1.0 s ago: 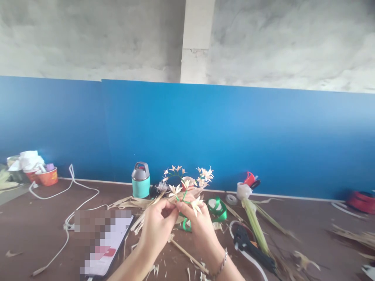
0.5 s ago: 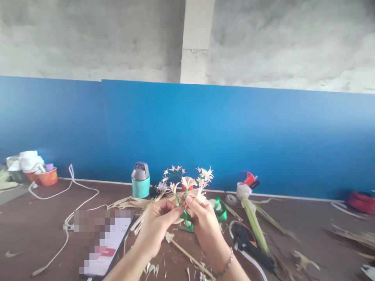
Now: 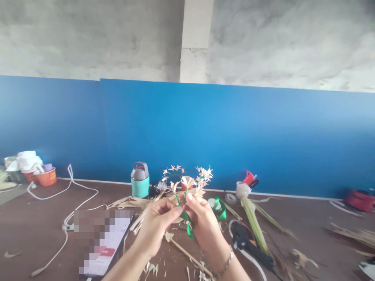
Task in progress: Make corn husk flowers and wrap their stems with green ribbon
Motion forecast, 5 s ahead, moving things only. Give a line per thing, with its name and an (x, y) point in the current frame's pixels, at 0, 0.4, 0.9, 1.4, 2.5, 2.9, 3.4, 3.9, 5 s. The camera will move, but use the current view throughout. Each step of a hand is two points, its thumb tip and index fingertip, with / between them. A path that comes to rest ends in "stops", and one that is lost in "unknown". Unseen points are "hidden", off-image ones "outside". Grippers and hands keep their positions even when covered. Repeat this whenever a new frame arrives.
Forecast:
corn husk flower sprig with green stem: (181, 193) (176, 188) (174, 186) (179, 191) (192, 197) stops
green ribbon strip: (188, 222) (183, 214) (179, 211) (181, 219) (185, 227) (183, 222) (183, 223) (183, 224) (187, 222)
left hand: (182, 206)/(173, 218) (176, 200)/(168, 212) (174, 197)/(167, 206) (178, 203)/(170, 207) (181, 213)/(177, 220) (177, 213)/(179, 219) (183, 212)/(171, 215) (177, 211)/(178, 217) (181, 212)/(174, 222)
right hand: (187, 196)/(183, 201) (180, 201)/(181, 210) (180, 201)/(175, 204) (179, 203)/(176, 205) (180, 206)/(185, 205) (181, 204)/(184, 202) (180, 209)/(178, 205) (178, 204)/(180, 207) (178, 205)/(177, 203)

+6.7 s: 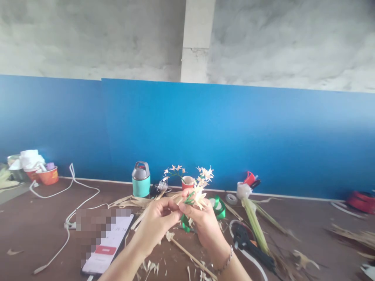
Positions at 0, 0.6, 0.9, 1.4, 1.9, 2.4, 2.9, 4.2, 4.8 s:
corn husk flower sprig with green stem: (193, 197) (194, 197) (187, 189) (180, 184) (176, 185) (185, 191) (184, 190) (184, 197) (183, 196)
left hand: (183, 210)/(178, 217) (184, 208)/(176, 215) (181, 204)/(173, 209) (176, 198)/(171, 207) (176, 199)/(170, 209) (182, 202)/(180, 208) (182, 201)/(177, 211) (180, 205)/(181, 213) (179, 206)/(181, 213)
right hand: (182, 205)/(183, 198) (180, 204)/(181, 203) (180, 203)/(177, 197) (178, 206)/(183, 212) (179, 212)/(184, 217) (182, 199)/(182, 203) (186, 195)/(188, 203) (185, 201)/(182, 196) (188, 199)/(183, 194)

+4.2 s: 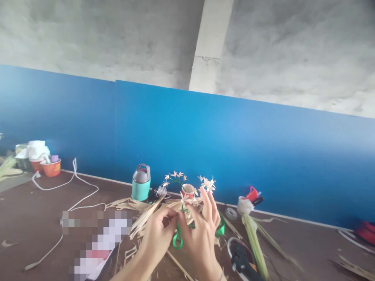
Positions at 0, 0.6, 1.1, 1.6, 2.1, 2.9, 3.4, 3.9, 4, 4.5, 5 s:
corn husk flower sprig with green stem: (185, 207) (183, 206) (181, 200) (186, 205) (184, 204) (179, 200) (186, 207) (184, 207) (184, 208) (182, 213) (175, 202)
green ribbon strip: (178, 237) (178, 236) (180, 234) (179, 238) (180, 238) (181, 233) (182, 238) (184, 234) (185, 235) (185, 246) (187, 236)
left hand: (179, 215)/(180, 224) (178, 216)/(179, 224) (178, 211)/(177, 218) (181, 216)/(183, 224) (177, 214)/(179, 222) (176, 210)/(175, 217) (182, 218)/(182, 223) (173, 219)/(176, 223) (173, 218)/(176, 220) (180, 229)/(177, 236) (182, 214)/(167, 222)
right hand: (184, 212)/(182, 206) (188, 210)/(184, 204) (192, 206)/(189, 204) (189, 209)/(184, 218) (185, 209)/(182, 204) (193, 205)/(189, 203) (184, 213)/(184, 219) (181, 214)/(180, 221) (182, 212)/(181, 220) (177, 224)/(178, 228) (178, 224)/(181, 225)

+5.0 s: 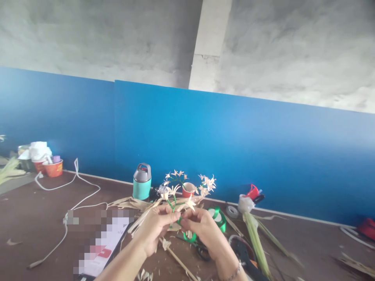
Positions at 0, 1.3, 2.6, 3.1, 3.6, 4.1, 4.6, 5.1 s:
corn husk flower sprig with green stem: (176, 201) (180, 209) hidden (170, 194) (170, 193) (175, 197) (174, 195) (173, 195)
green ribbon strip: (187, 234) (186, 239) (180, 214) (181, 212) (181, 211) (184, 213) (183, 227) (178, 222)
left hand: (183, 213)/(168, 221) (186, 222)/(177, 226) unknown
right hand: (179, 223)/(182, 223) (180, 215)/(179, 218) (169, 224)/(164, 228) (170, 219)/(167, 226) (170, 221)/(167, 228) (174, 220)/(170, 230) (186, 207)/(182, 210) (177, 217)/(182, 223)

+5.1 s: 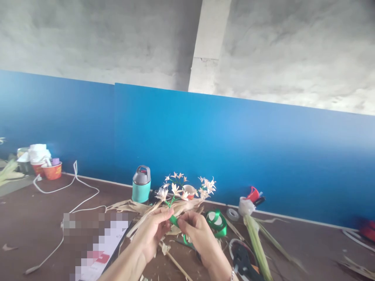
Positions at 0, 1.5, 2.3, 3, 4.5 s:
corn husk flower sprig with green stem: (172, 197) (184, 205) (186, 202) (187, 202) (191, 205)
green ribbon strip: (178, 226) (187, 244) (185, 239) stops
left hand: (176, 210)/(170, 217) (185, 223)/(179, 233) (186, 219)/(181, 231) (184, 222)/(179, 236) (187, 223)/(178, 232)
right hand: (177, 220)/(181, 227) (182, 218)/(181, 216) (184, 212)/(186, 214) (184, 211)/(185, 212) (184, 217)/(187, 220)

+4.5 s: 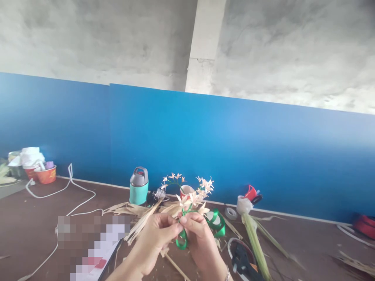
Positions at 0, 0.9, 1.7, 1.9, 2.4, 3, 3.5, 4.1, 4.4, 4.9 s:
corn husk flower sprig with green stem: (189, 205) (186, 203) (165, 185) (171, 191) (174, 191) (179, 196) (183, 200) (183, 201) (184, 201) (183, 205)
green ribbon strip: (182, 239) (181, 232) (170, 213) (167, 222) (179, 223) (183, 223) (178, 219) (179, 220) (182, 221) hidden
left hand: (184, 224)/(176, 234) (177, 214)/(174, 222) (162, 199)/(154, 210) (165, 206)/(154, 214) (169, 206)/(161, 211) (171, 208)/(166, 211) (179, 214)/(175, 210) (180, 215)/(177, 214) (182, 217)/(177, 217) (181, 216)/(177, 222)
right hand: (181, 218)/(185, 221) (179, 213)/(177, 212) (173, 218)/(171, 221) (169, 230)/(169, 232) (178, 214)/(178, 217) (184, 204)/(187, 210) (181, 204)/(183, 213) (179, 204)/(181, 212) (181, 204)/(183, 211) (179, 209)/(180, 215)

